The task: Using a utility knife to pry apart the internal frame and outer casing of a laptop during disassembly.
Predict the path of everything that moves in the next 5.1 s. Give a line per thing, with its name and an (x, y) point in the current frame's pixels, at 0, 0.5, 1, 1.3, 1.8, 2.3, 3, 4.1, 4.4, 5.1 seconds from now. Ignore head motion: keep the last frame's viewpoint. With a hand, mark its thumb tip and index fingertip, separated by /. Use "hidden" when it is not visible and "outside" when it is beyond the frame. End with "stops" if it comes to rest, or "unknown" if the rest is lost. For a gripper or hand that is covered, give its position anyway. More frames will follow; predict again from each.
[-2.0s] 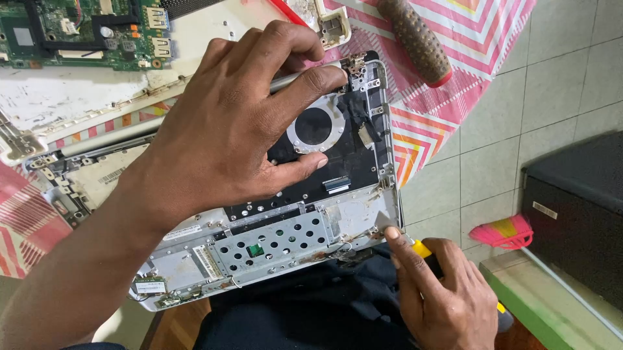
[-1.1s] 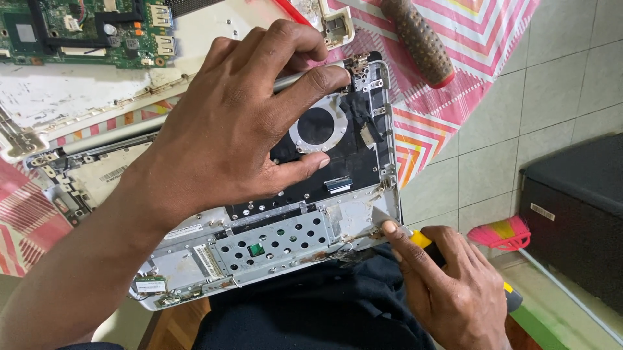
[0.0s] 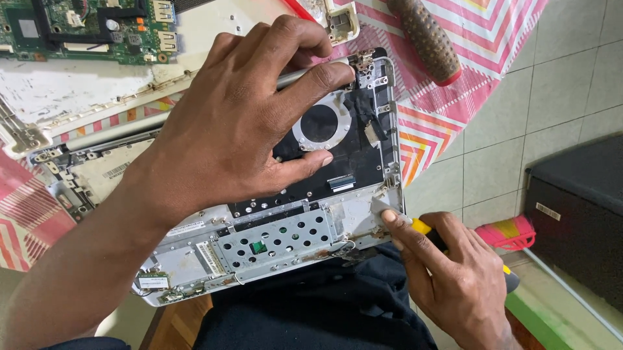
yellow and black utility knife: (438, 240) (441, 244) (442, 245) (444, 244) (441, 242) (466, 235) (459, 227) (463, 224) (466, 223) (459, 222)
right hand: (403, 238)/(391, 212) (409, 243)/(388, 216) (414, 238)/(389, 217) (415, 239)/(393, 219) (409, 238)/(387, 217) (428, 236)/(402, 221) (420, 234)/(395, 216) (432, 231)/(401, 215) (438, 228)/(399, 213) (434, 229)/(395, 215)

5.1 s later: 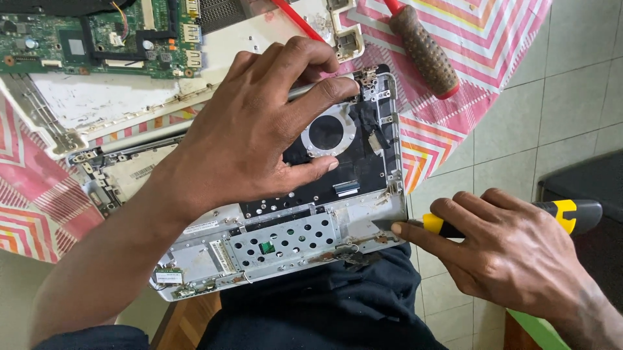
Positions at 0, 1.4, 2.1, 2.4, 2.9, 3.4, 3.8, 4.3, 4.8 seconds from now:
yellow and black utility knife: (458, 227) (459, 217) (460, 214) (462, 214) (458, 216) (454, 215) (461, 214) (447, 218) (446, 215)
right hand: (435, 234)/(397, 219) (441, 224)/(393, 217) (443, 218)/(395, 214) (447, 220)/(398, 213) (447, 224)/(395, 216) (430, 219)/(388, 217) (434, 221)/(393, 215) (415, 229)/(382, 220) (420, 228)/(385, 223)

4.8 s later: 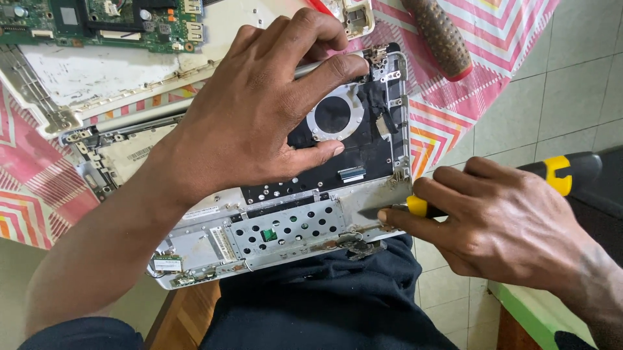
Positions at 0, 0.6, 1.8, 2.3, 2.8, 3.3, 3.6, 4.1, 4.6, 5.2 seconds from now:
right hand: (426, 214)/(390, 209) (429, 217)/(392, 207) (430, 216)/(393, 207) (441, 215)/(399, 207) (432, 216)/(400, 207) (436, 210)/(400, 204) (434, 216)/(399, 207) (431, 213)/(395, 210) (421, 213)/(393, 208) (422, 217)/(392, 209)

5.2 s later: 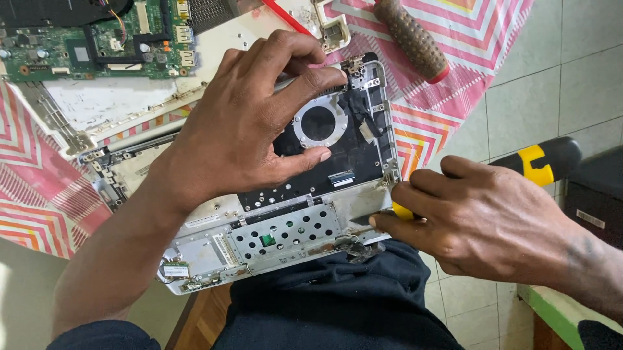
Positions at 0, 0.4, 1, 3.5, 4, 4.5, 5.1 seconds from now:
yellow and black utility knife: (443, 196) (448, 196) (447, 202) (454, 211) (452, 211) (444, 214) (442, 217)
left hand: (327, 154)/(336, 78) (325, 155)/(334, 80) (326, 155)/(336, 80) (374, 27)/(400, 10) unknown
right hand: (412, 217)/(382, 209) (418, 216)/(388, 208) (413, 223)/(383, 213) (423, 230)/(389, 221) (423, 229)/(387, 224) (423, 230)/(380, 221) (406, 235)/(377, 222)

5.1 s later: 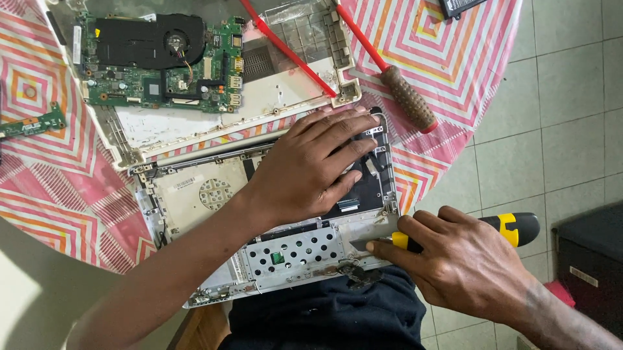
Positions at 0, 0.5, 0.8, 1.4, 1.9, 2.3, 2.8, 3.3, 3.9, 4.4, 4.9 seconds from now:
yellow and black utility knife: (432, 239) (436, 240) (435, 241) (431, 236) (471, 251) (445, 286) (437, 290) (439, 292) (435, 296) (436, 309) (437, 321)
left hand: (360, 174)/(378, 141) (361, 172)/(375, 141) (361, 172)/(375, 140) (363, 172)/(377, 140) (363, 170)/(376, 141) (362, 169)/(379, 139) (363, 167)/(381, 139) (362, 167)/(377, 139) (361, 167)/(378, 139) (361, 205)/(378, 170) (370, 207)/(384, 171)
right hand: (401, 255)/(375, 242) (408, 252)/(379, 243) (407, 253)/(377, 243) (408, 241)/(378, 237) (438, 251)/(417, 239) (427, 281)/(408, 248) (419, 279)/(402, 246) (424, 284)/(404, 247) (413, 290)/(404, 249) unknown

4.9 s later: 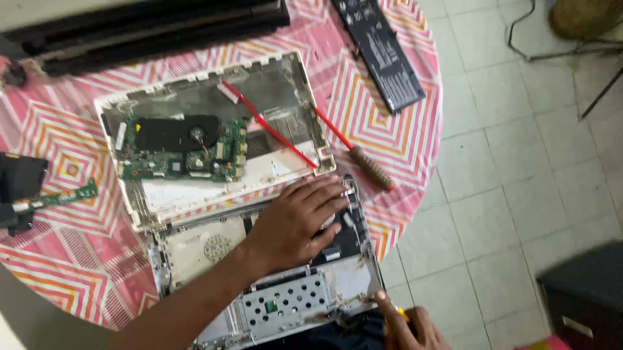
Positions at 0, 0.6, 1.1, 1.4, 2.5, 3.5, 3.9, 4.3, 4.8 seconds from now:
yellow and black utility knife: (412, 329) (404, 308) (406, 311) (409, 311) (404, 309) (405, 310) (407, 311) (404, 310) (396, 319)
left hand: (341, 230)/(350, 199) (330, 206)/(342, 178) stops
right hand: (402, 326)/(382, 291) (381, 307)/(374, 267) (383, 314)/(375, 270) (386, 315)/(376, 272) (386, 312)/(373, 272) (387, 312)/(373, 274) (386, 310)/(373, 274) (382, 307)/(372, 272) (371, 321)/(374, 276)

